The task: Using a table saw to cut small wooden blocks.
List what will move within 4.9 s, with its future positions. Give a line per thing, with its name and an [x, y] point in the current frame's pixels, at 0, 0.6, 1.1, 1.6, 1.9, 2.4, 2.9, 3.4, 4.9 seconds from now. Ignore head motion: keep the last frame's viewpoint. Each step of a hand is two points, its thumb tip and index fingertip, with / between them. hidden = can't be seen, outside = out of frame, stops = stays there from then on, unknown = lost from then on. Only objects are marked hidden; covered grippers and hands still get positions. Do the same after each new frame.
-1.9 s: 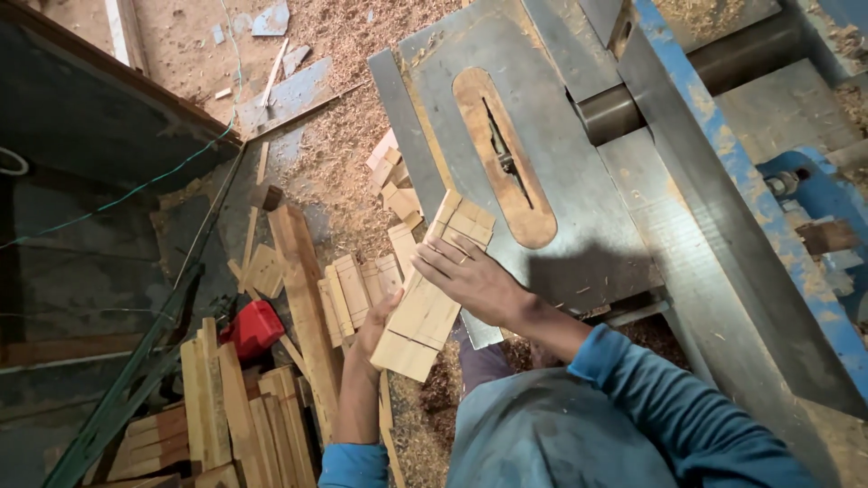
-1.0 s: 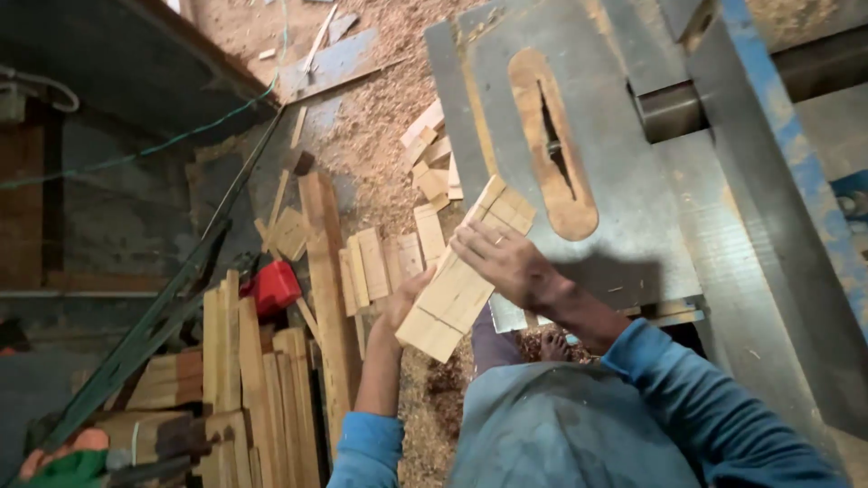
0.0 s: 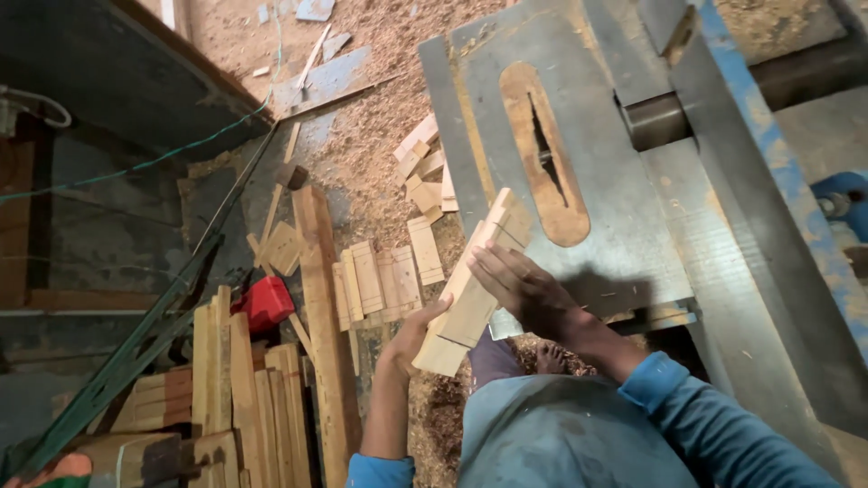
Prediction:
wide pale wooden block with notched ends: [472, 282] [467, 279] [469, 276] [508, 258] [498, 263] [499, 251] [503, 257] [509, 249] [563, 145]
left hand: [446, 299]/[467, 307] [430, 286]/[459, 291] [432, 285]/[460, 305] [483, 309]/[456, 244] [479, 303]/[454, 242] [536, 284]/[493, 211] [551, 270]/[511, 213] [501, 285]/[472, 224] [539, 169]/[540, 150]
right hand: [498, 288]/[472, 260] [500, 285]/[460, 250] [503, 286]/[472, 250] [479, 314]/[478, 266] [511, 359]/[505, 337] [568, 324]/[563, 310] [620, 340]/[616, 324] [557, 317]/[557, 287] [552, 144]/[556, 137]

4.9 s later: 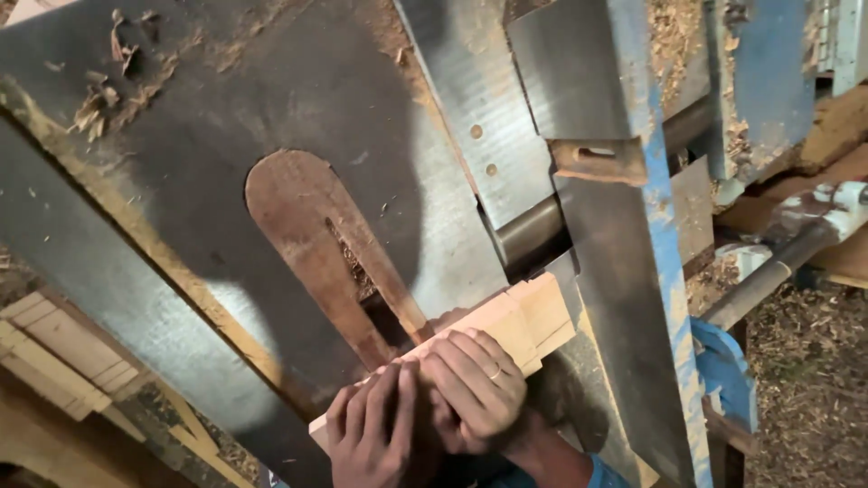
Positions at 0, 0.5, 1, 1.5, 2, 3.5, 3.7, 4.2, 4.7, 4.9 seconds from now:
wide pale wooden block with notched ends: [448, 359] [441, 342] [440, 337] [439, 331] [439, 323] [435, 300] [402, 270] [407, 397] [443, 356] [442, 348]
left hand: [415, 402]/[405, 359] [409, 387]/[394, 344] [407, 382]/[392, 339] [396, 378]/[380, 328] [380, 366]/[370, 320] [396, 344]/[361, 305] [371, 333]/[313, 289] [325, 423]/[324, 399] [418, 405]/[403, 354] [416, 402]/[400, 348]
right hand: [438, 385]/[434, 349] [433, 371]/[425, 332] [429, 370]/[421, 330] [426, 361]/[415, 320] [424, 352]/[411, 309] [401, 340]/[386, 302] [362, 317]/[332, 274] [383, 453]/[374, 411] [436, 379]/[429, 343] [435, 372]/[427, 335]

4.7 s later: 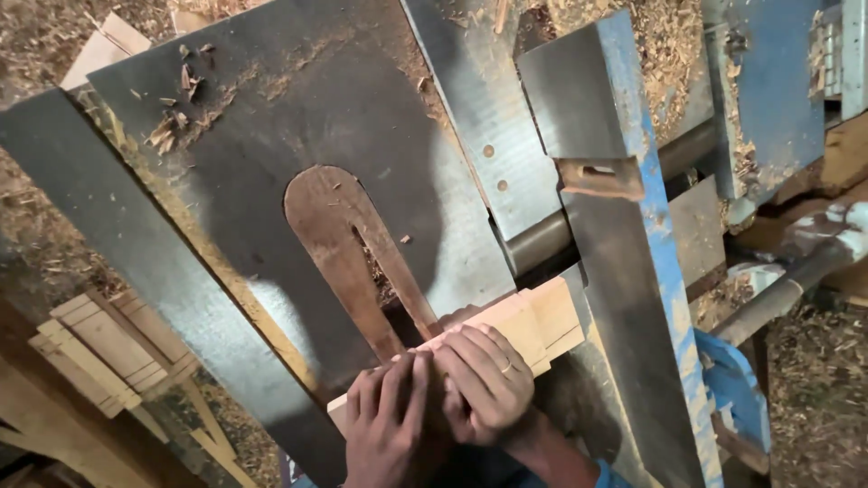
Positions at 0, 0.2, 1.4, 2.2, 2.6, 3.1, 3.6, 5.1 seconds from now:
wide pale wooden block with notched ends: [458, 355] [458, 350] [446, 318] [410, 269] [328, 187] [221, 396] [267, 444] [112, 175]
left hand: [434, 402]/[420, 352] [432, 400]/[418, 347] [405, 356]/[398, 308] [409, 316]/[389, 276] [359, 306]/[306, 252] outside outside [231, 323]/[208, 326]
right hand: [451, 375]/[445, 342] [451, 368]/[444, 334] [436, 336]/[431, 296] [420, 306]/[410, 267] [345, 282]/[330, 241] outside outside unknown

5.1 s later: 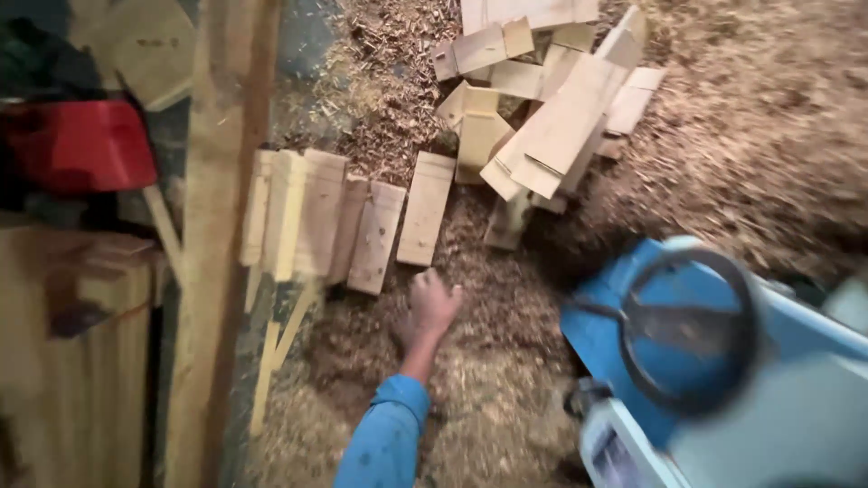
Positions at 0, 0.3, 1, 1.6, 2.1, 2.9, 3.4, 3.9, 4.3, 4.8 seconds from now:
narrow pale wooden block with saw grooves: [426, 209] [443, 190] [422, 403] outside outside [354, 458] outside outside outside outside
left hand: [460, 288]/[429, 268] [453, 228]/[417, 214] [393, 415]/[440, 402] outside outside outside outside outside outside outside

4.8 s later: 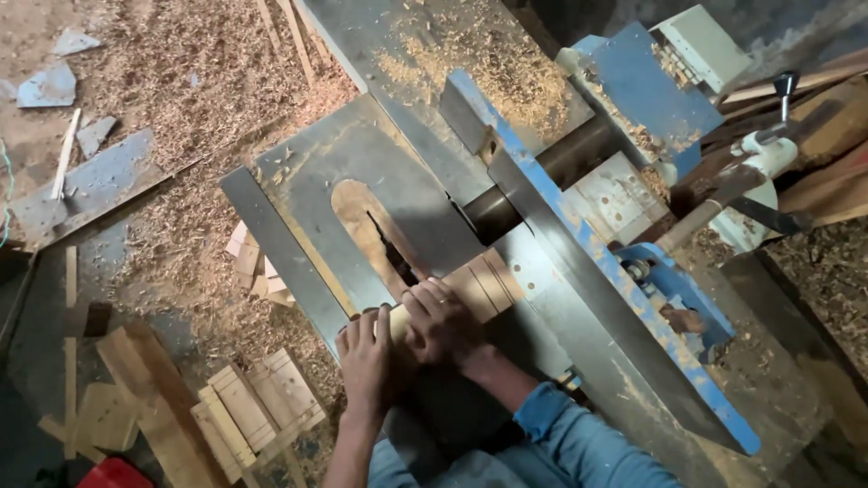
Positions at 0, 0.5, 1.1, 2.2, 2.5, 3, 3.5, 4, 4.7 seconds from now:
narrow pale wooden block with saw grooves: [437, 309] [438, 289] [437, 279] [424, 260] [422, 257] [369, 218] [453, 321] [464, 286] [442, 265]
left hand: [397, 339]/[382, 304] [399, 324]/[386, 285] [414, 306]/[388, 275] [415, 300]/[373, 263] [415, 297]/[369, 259] [377, 263]/[316, 241] [445, 366]/[398, 319] [457, 329]/[413, 280] [440, 311]/[393, 268]
right hand: [408, 325]/[407, 295] [410, 305]/[407, 277] [407, 299]/[406, 268] [397, 284]/[396, 257] [391, 280]/[393, 257] [343, 254]/[335, 229] [419, 346]/[418, 314] [433, 304]/[426, 277] [417, 283]/[409, 256]

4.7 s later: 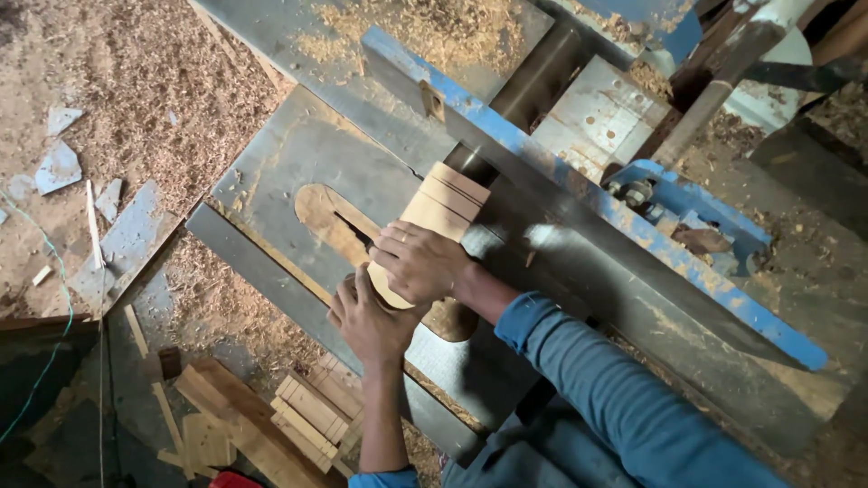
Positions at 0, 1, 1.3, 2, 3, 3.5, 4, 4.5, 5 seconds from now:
narrow pale wooden block with saw grooves: [415, 247] [376, 217] [335, 189] [424, 272] [396, 242] [394, 235] [388, 218] [338, 192] [412, 343]
left hand: [426, 295]/[364, 265] [396, 268]/[326, 244] [355, 234]/[285, 219] [411, 320]/[395, 289] [382, 283]/[369, 262] [384, 287]/[364, 255] [364, 256]/[347, 234] [359, 242]/[292, 213] [410, 402]/[360, 367]
right hand: [392, 274]/[376, 248] [355, 245]/[346, 229] [313, 223]/[301, 206] [399, 283]/[394, 265] [375, 256]/[376, 240] [365, 246]/[363, 228] [361, 238]/[354, 222] [308, 213]/[298, 199] [391, 391]/[368, 360]

